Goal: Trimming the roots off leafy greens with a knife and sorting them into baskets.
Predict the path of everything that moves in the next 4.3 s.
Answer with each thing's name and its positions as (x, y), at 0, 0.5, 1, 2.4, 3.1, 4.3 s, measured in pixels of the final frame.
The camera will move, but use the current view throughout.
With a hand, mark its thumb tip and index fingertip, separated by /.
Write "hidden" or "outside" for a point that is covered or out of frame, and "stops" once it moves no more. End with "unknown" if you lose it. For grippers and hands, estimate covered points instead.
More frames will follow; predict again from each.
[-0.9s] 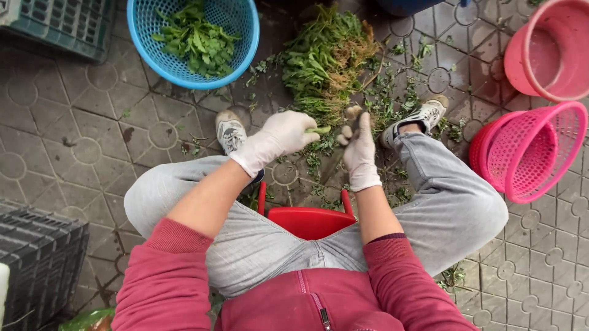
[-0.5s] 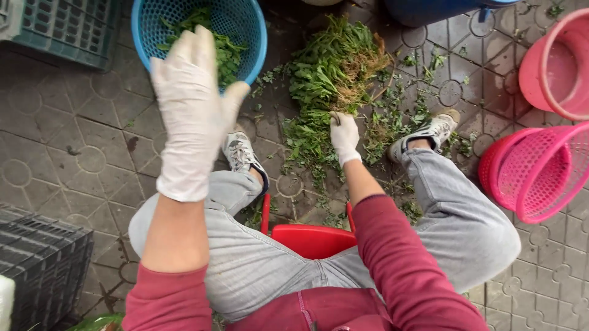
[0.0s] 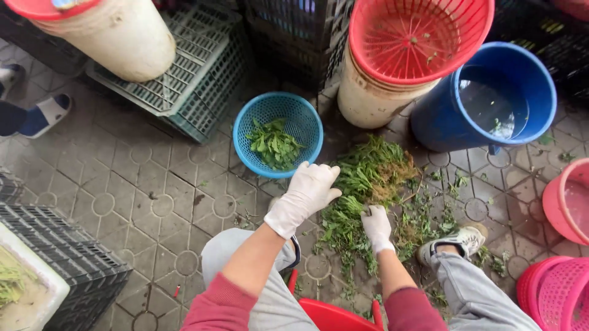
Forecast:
dark-bladed knife: (367, 211) (400, 217) (370, 251) (385, 241) (380, 252) (393, 230)
leafy green sprig: hidden hidden hidden (355, 212) (368, 207) (297, 148)
left hand: (340, 194)/(336, 172) (369, 211)/(370, 202) (366, 211)/(368, 208) (346, 209)/(351, 192) (367, 215)/(366, 215) (300, 158)/(285, 132)
right hand: (363, 213)/(365, 212) (380, 211)/(382, 204) (382, 214)/(377, 201) (367, 218)/(372, 215) (399, 219)/(385, 203) (390, 226)/(388, 222)

